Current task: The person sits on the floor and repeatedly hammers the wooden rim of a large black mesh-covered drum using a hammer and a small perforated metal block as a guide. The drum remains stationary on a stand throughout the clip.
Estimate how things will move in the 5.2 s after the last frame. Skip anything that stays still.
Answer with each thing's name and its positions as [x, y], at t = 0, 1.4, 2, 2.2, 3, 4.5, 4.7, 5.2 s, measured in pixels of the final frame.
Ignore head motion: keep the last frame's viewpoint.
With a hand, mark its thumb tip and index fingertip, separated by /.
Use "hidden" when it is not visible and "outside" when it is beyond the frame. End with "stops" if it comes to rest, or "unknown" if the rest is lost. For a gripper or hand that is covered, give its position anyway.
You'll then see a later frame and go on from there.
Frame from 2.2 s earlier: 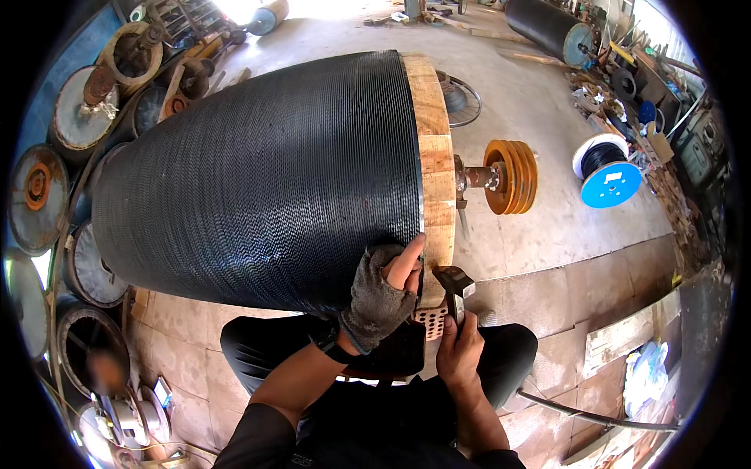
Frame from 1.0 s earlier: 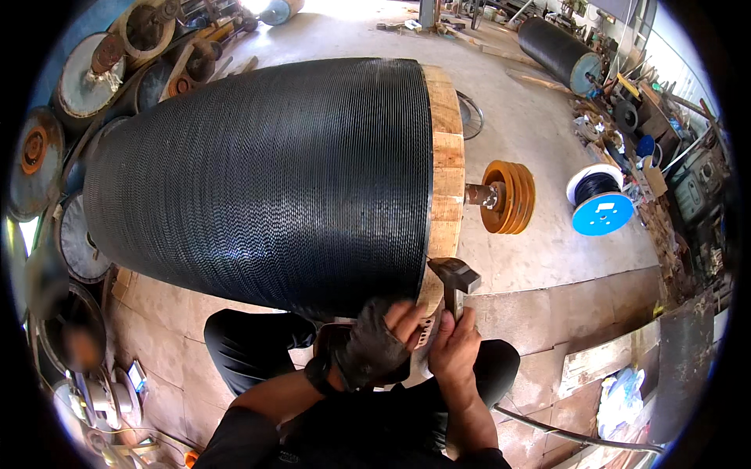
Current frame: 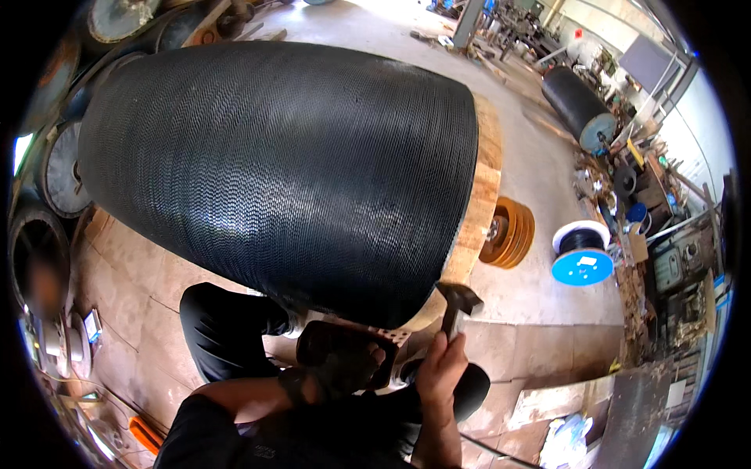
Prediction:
steel hammer: [458, 304] [447, 319] [442, 317] [447, 314] [456, 314] [501, 351] [499, 354] [459, 309]
left hand: [376, 368]/[376, 357] [393, 237]/[419, 221] [417, 294]/[444, 271] [420, 293]/[448, 266] [433, 296]/[447, 254] [378, 333]/[378, 324] [398, 281]/[408, 271] [407, 234]/[422, 217]
right hand: [444, 336]/[442, 345] [428, 344]/[438, 344] [427, 346]/[438, 341] [431, 345]/[441, 338] [444, 344]/[444, 347] [456, 350]/[450, 350] [464, 364]/[450, 360] [446, 344]/[444, 350]

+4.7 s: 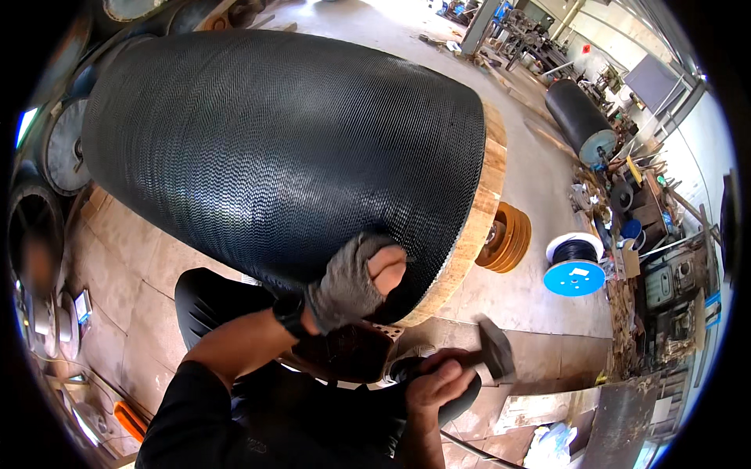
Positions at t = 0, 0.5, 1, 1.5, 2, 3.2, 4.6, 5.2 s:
steel hammer: [490, 351] [452, 306] [488, 342] [438, 316] [438, 312] [442, 309] [444, 307] [449, 309]
left hand: [396, 274]/[407, 264] [406, 228]/[423, 212] [407, 215]/[425, 199] [399, 204]/[428, 187] [414, 289]/[438, 267] [382, 351]/[392, 324] [398, 272]/[414, 257] [402, 230]/[417, 221]
right hand: [457, 359]/[442, 355] [438, 340]/[436, 346] [453, 354]/[443, 352] [421, 342]/[429, 342] [421, 339]/[426, 339] [431, 338]/[434, 337] stops

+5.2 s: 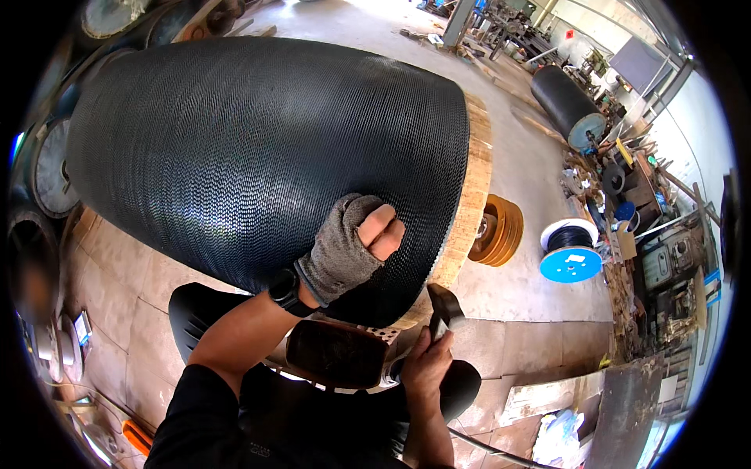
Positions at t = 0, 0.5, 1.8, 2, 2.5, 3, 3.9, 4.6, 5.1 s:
steel hammer: [444, 310] [474, 332] [443, 319] [444, 311] [442, 308] [487, 359] [441, 312] [444, 316] [480, 345]
left hand: [388, 233]/[403, 224] [389, 216]/[401, 204] [416, 293]/[435, 251] [418, 293]/[437, 251] [377, 355]/[386, 330] [350, 367]/[347, 363] [354, 367]/[359, 357] [386, 246]/[398, 231] [383, 228]/[404, 213]
right hand: [433, 338]/[432, 343] [435, 350]/[443, 344] [423, 343]/[432, 339] [428, 343]/[436, 343] [433, 340]/[433, 343] [454, 365]/[439, 363] [430, 341]/[429, 349] [427, 344]/[430, 346] [439, 355]/[440, 348]

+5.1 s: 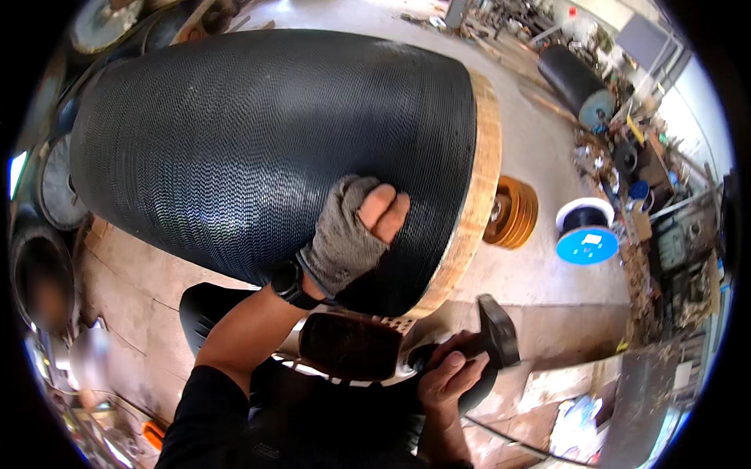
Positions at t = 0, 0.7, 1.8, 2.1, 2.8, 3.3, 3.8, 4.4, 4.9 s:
steel hammer: [494, 333] [444, 306] [468, 326] [467, 320] [465, 304] [470, 317] [454, 293] [442, 307] [442, 306]
left hand: [387, 214]/[406, 198] [412, 290]/[437, 268] [414, 315]/[425, 282] [361, 362]/[362, 345] [365, 359]/[364, 348] [392, 235]/[406, 218] [384, 213]/[400, 196] [383, 202]/[412, 182] [414, 289]/[435, 252]
right hand: [451, 344]/[453, 337] [432, 336]/[436, 335] [449, 334]/[448, 332] [444, 330]/[442, 332] [444, 333]/[443, 334] [449, 340]/[445, 342] [445, 323]/[447, 325] [428, 337]/[438, 334] [427, 336]/[437, 330]

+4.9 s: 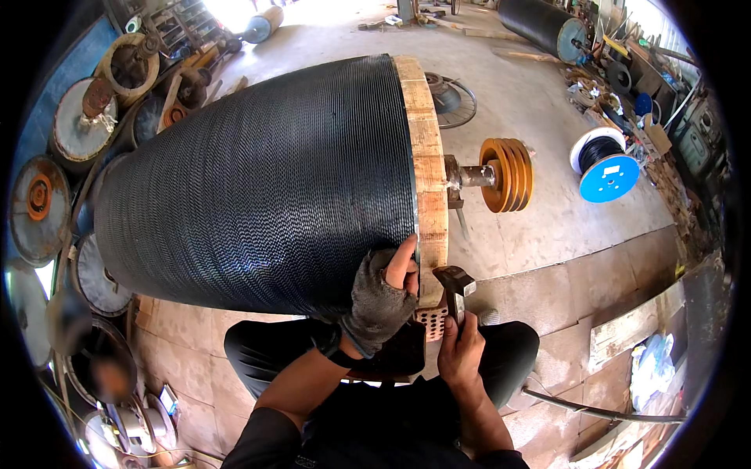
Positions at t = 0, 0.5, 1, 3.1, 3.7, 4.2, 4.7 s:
steel hammer: [454, 287] [468, 289] [492, 303] [514, 334] [453, 286] [454, 285] [457, 280]
left hand: [411, 277]/[411, 237] [420, 269]/[412, 222] [418, 299]/[411, 261] [356, 213]/[359, 191] [341, 195]/[349, 172] [405, 275]/[413, 243] [420, 266]/[413, 225]
right hand: [447, 321]/[456, 312] [450, 318]/[462, 310] [468, 327]/[465, 324] [461, 327]/[463, 327] [445, 319]/[456, 314] [447, 319]/[456, 313] [448, 316]/[459, 308]

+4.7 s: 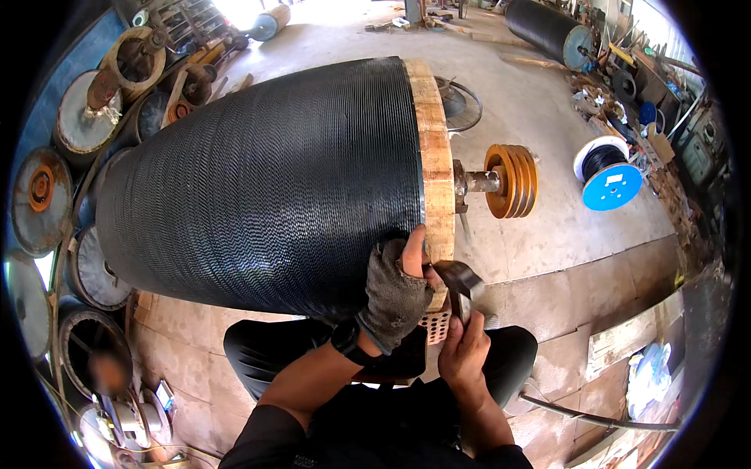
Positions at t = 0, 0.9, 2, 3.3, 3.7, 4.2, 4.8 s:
steel hammer: [460, 284] [499, 313] [491, 294] [484, 316] [459, 292] [458, 283] [480, 300]
left hand: [424, 269]/[419, 228] [399, 365]/[397, 350] [391, 307]/[392, 294] [341, 197]/[355, 170] [410, 285]/[419, 260] [419, 273]/[420, 234] [428, 270]/[420, 225]
right hand: [450, 320]/[461, 312] [470, 327]/[465, 332] [462, 317]/[461, 325] [456, 318]/[461, 319] [448, 326]/[458, 322] [450, 322]/[460, 314] [457, 322]/[464, 320]

